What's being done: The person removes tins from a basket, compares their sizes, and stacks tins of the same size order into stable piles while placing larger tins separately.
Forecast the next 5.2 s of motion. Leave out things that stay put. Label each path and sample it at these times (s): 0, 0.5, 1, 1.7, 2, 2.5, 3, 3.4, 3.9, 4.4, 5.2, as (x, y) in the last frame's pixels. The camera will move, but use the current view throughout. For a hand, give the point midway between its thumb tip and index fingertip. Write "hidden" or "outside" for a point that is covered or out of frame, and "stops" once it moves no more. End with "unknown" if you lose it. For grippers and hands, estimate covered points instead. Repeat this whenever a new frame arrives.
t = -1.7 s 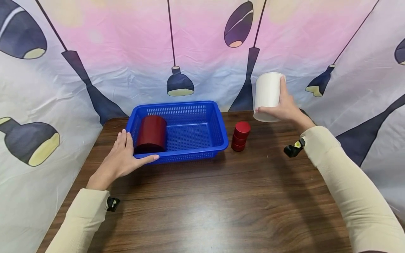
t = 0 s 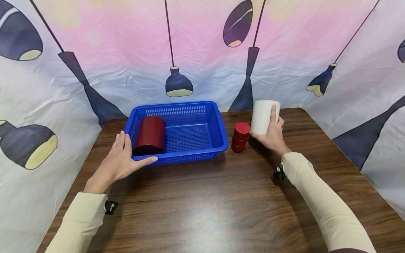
large white tin: (265, 118) (265, 120) (265, 122) (267, 122) (268, 124) (268, 126) (268, 127) stops
right hand: (259, 119) (259, 121) (263, 124) (262, 129) (264, 130) (264, 133) (271, 129) (281, 122) (272, 103) (229, 98) (168, 118)

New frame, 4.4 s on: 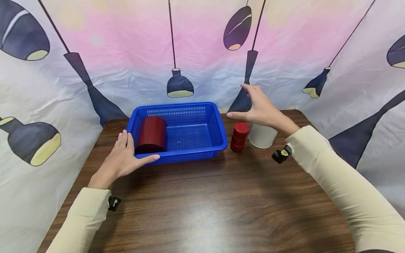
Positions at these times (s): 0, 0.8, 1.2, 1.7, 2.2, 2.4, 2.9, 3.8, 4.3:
large dark red tin: (152, 135) (152, 135) (152, 135) (152, 135) (152, 134) (154, 133) (153, 133) (153, 134) (156, 127)
right hand: (229, 98) (170, 117) (156, 121) (145, 127) (146, 129) (147, 130) (146, 131) (146, 131) (147, 119)

